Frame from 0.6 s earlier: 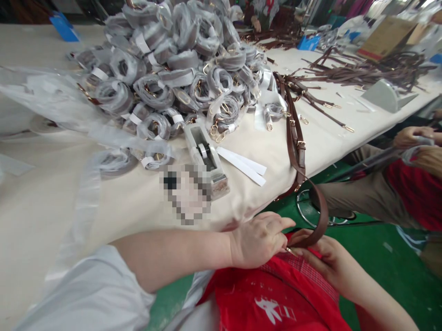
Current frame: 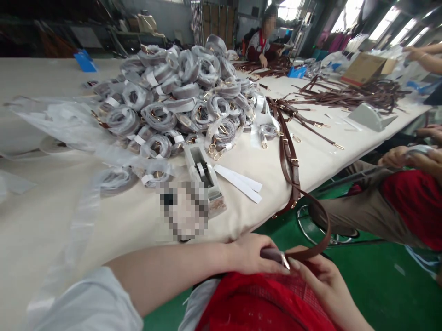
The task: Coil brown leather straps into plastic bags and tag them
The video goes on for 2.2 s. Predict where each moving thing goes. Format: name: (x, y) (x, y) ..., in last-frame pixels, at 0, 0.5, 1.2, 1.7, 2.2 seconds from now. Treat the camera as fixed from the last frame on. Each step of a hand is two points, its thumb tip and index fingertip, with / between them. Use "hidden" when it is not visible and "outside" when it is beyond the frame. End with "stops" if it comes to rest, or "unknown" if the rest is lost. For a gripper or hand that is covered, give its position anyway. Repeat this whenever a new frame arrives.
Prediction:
brown leather strap: (327, 232) (316, 221) (332, 216) (329, 211) (328, 211)
clear plastic sleeve bag: (272, 255) (272, 259) (275, 249) (275, 244) (274, 246)
left hand: (293, 285)/(277, 259) (293, 277)/(276, 278) (284, 267)/(273, 268) (283, 259)/(273, 262) (278, 256)/(268, 258)
right hand: (293, 261)/(287, 256) (286, 247)/(279, 246) (288, 253)/(286, 246) (291, 250)/(291, 243) (289, 249)/(287, 256)

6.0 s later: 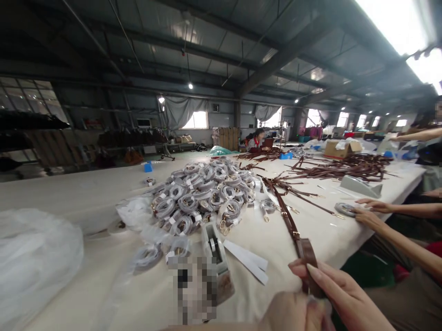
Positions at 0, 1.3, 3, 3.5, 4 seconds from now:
brown leather strap: (308, 260) (309, 285) (302, 330) outside outside
clear plastic sleeve bag: (319, 308) (303, 319) (302, 330) outside outside
left hand: (321, 301)/outside (313, 258)/(327, 278) (285, 295)/(299, 319) (282, 287)/(287, 287) outside
right hand: (309, 269)/(292, 272) (316, 283)/(294, 266) unknown

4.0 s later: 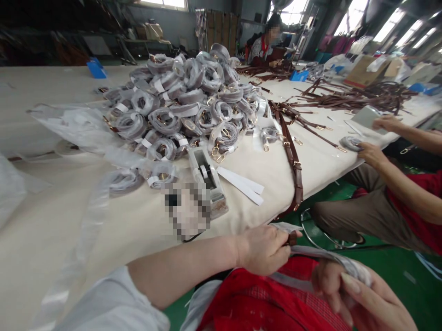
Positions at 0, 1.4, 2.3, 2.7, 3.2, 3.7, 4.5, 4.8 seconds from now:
brown leather strap: (319, 255) (308, 234) (309, 234) (285, 230) (254, 202) (305, 231) (281, 240) (276, 265)
clear plastic sleeve bag: (319, 255) (308, 234) (309, 234) (285, 230) (257, 210) (305, 231) (281, 236) (276, 265)
left hand: (292, 252)/(299, 251) (295, 246)/(286, 227) (300, 243)/(281, 245) (275, 201)/(288, 245) (247, 178)/(263, 171) (303, 247)/(286, 245) (275, 199)/(287, 238) (299, 256)/(296, 230)
right hand: (340, 274)/(329, 294) (335, 237)/(320, 249) (323, 243)/(312, 247) (277, 254)/(270, 241) unknown

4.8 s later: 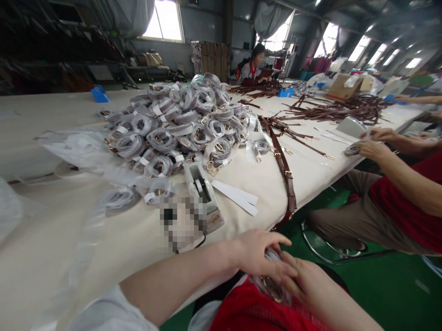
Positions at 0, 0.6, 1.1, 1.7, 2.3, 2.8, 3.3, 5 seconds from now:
brown leather strap: (272, 278) (274, 237) (275, 239) (271, 248) hidden hidden hidden (252, 220)
clear plastic sleeve bag: (272, 278) (276, 234) (277, 236) (272, 246) hidden hidden hidden (253, 219)
white paper strip: hidden hidden hidden (234, 199) (235, 197) (223, 191) (223, 190) (302, 180)
left hand: (291, 266)/(289, 240) (261, 213)/(263, 216) (260, 214)/(261, 221) (278, 232)/(278, 224) (270, 287)/(262, 284) unknown
right hand: (276, 271)/(274, 268) (277, 246)/(273, 264) (277, 241)/(276, 256) (271, 247)/(269, 244) (248, 202)/(248, 203) (232, 202)/(233, 192) (233, 200)/(234, 201) (307, 211)/(300, 209)

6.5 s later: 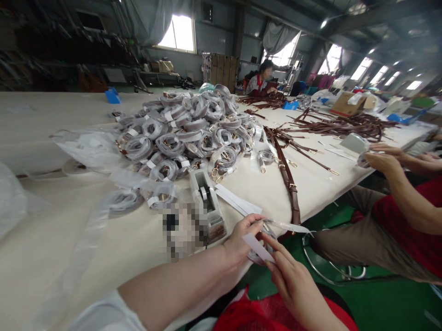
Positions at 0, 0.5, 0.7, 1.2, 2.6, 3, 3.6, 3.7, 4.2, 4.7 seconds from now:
brown leather strap: (260, 250) (268, 242) (265, 241) (261, 247) (274, 283) (289, 293) (278, 306) (267, 285) (266, 290) (264, 264)
clear plastic sleeve bag: (261, 252) (270, 238) (267, 237) (263, 243) (276, 286) (293, 293) (282, 308) (270, 289) (269, 294) (267, 264)
white paper strip: (258, 247) (253, 257) (255, 249) (276, 253) (296, 257) (308, 271) (296, 266) (278, 246) (281, 251) (285, 297)
left hand: (267, 222)/(267, 220) (266, 227)/(271, 224) (264, 224)/(268, 221) (263, 224)/(269, 223) (291, 257)/(290, 266) (304, 285)/(300, 288) (287, 263)/(279, 277) (285, 249)/(279, 265) (283, 245)/(279, 265) (268, 226)/(272, 238)
right hand: (270, 264)/(264, 264) (262, 264)/(258, 271) (270, 264)/(267, 270) (290, 267)/(298, 284) (289, 255)/(292, 259) (292, 245)/(287, 258) (345, 230)/(345, 237) (344, 231)/(344, 238) (283, 253)/(281, 258) (277, 284)/(276, 289)

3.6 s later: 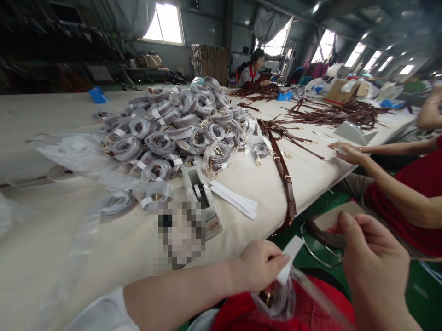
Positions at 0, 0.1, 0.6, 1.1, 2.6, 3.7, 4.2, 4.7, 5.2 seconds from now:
brown leather strap: (274, 296) (263, 277) (262, 282) (260, 257) (296, 287) (264, 278) (262, 274) (260, 266) (257, 285)
clear plastic sleeve bag: (278, 298) (266, 281) (264, 286) (263, 257) (302, 287) (267, 282) (263, 278) (261, 267) (259, 287)
white paper strip: (290, 257) (272, 239) (275, 243) (280, 287) (310, 283) (272, 246) (266, 246) (288, 248) (272, 251)
left hand: (281, 254)/(275, 268) (279, 241)/(274, 256) (277, 237)/(275, 256) (262, 220)/(267, 231) (307, 310)/(302, 285) (282, 240)/(279, 250) (271, 226)/(269, 243) (260, 214)/(265, 240) (279, 239)/(274, 257)
right hand: (336, 218)/(336, 225) (335, 219)/(335, 226) (277, 245)/(276, 250) (272, 276)/(271, 280) (296, 250)/(288, 246) (309, 231)/(307, 231) (272, 248)/(270, 242) (291, 253)/(292, 261) (270, 258)/(261, 250)

